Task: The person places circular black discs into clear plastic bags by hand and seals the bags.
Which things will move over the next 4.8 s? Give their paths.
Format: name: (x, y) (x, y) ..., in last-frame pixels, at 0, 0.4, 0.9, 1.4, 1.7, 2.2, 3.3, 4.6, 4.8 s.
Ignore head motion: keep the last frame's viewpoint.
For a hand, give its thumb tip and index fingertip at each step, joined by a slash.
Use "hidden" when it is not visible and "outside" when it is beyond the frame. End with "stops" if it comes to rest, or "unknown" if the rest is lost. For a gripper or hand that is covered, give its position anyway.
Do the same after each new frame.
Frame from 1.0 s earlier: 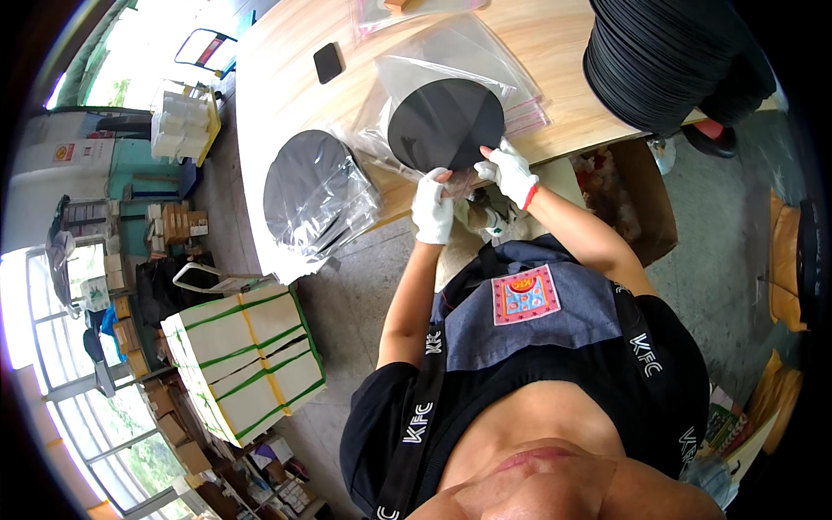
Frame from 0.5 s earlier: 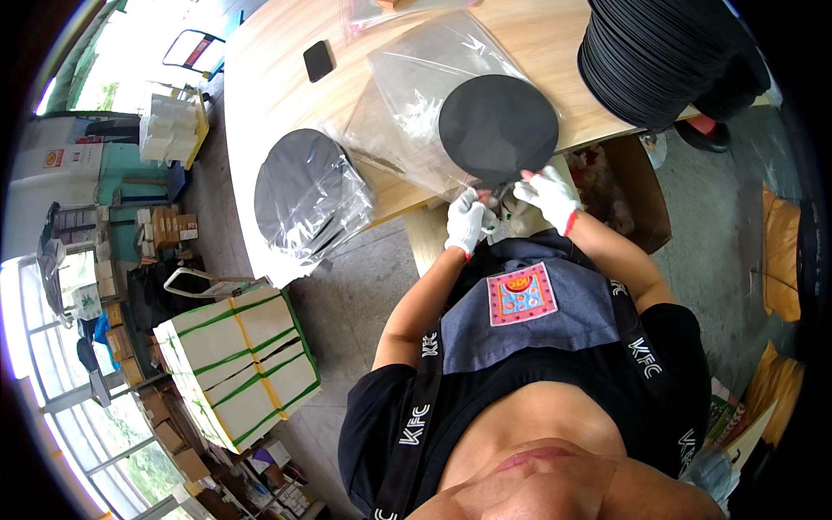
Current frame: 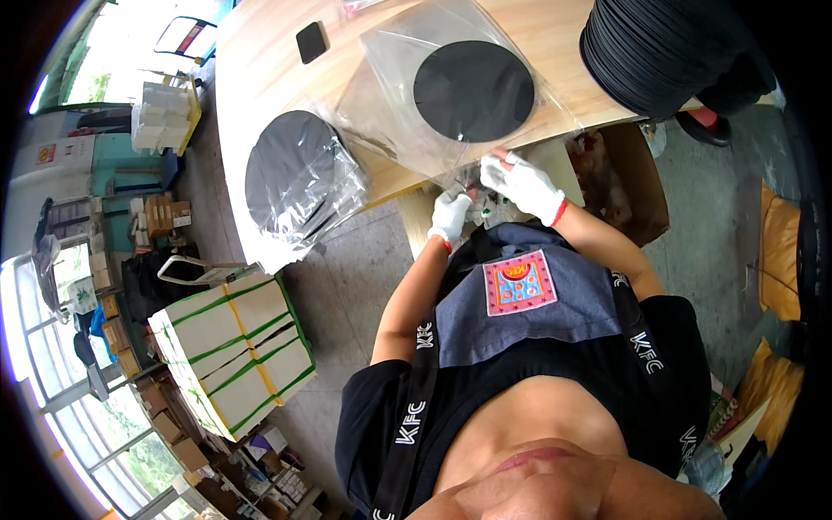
black round disc: (473, 91) (468, 93) (466, 107) (466, 107) (466, 107) (466, 146) (300, 165) (291, 170) (291, 170)
clear plastic bag: (473, 104) (468, 109) (461, 113) (458, 122) (458, 121) (459, 154) (306, 175) (299, 181) (299, 181)
black round disc: hidden hidden hidden hidden hidden hidden hidden (566, 95) (463, 79)
left hand: (468, 194)/(473, 186) (462, 196)/(465, 195) (458, 203)/(465, 203) (423, 219)/(422, 217) (439, 196)/(440, 191) (415, 204)/(420, 207) (270, 245)/(267, 238) (468, 62)/(493, 59) (447, 110)/(446, 91)
right hand: (505, 164)/(492, 155) (491, 139)/(478, 118) (469, 206)/(469, 201) (644, 181)/(652, 183) (569, 154)/(561, 134) (527, 156)/(535, 156) (368, 157)/(374, 162) (613, 172)/(603, 159) (572, 142)/(576, 93)

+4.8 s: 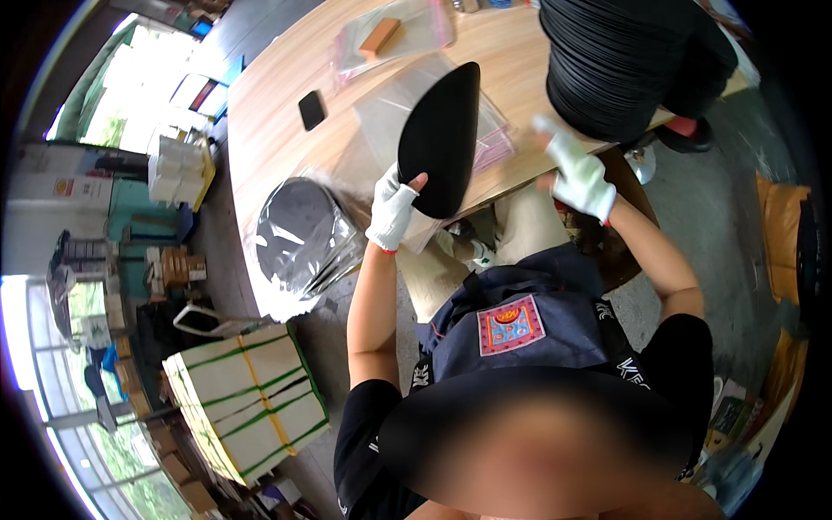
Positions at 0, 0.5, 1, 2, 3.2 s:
black round disc: (439, 140) (447, 162) (496, 158) (490, 221) (483, 169)
clear plastic bag: (403, 120) (403, 120) (403, 120) (412, 145) (412, 157)
left hand: (427, 172)/(426, 153) (414, 186)/(405, 176) (437, 202)/(418, 183) (415, 215)/(411, 202) (428, 196)/(421, 191)
right hand: (544, 183)/(539, 137) (491, 150)/(492, 121) (546, 161)/(549, 149) (535, 196)/(524, 192) (524, 203)/(521, 196)

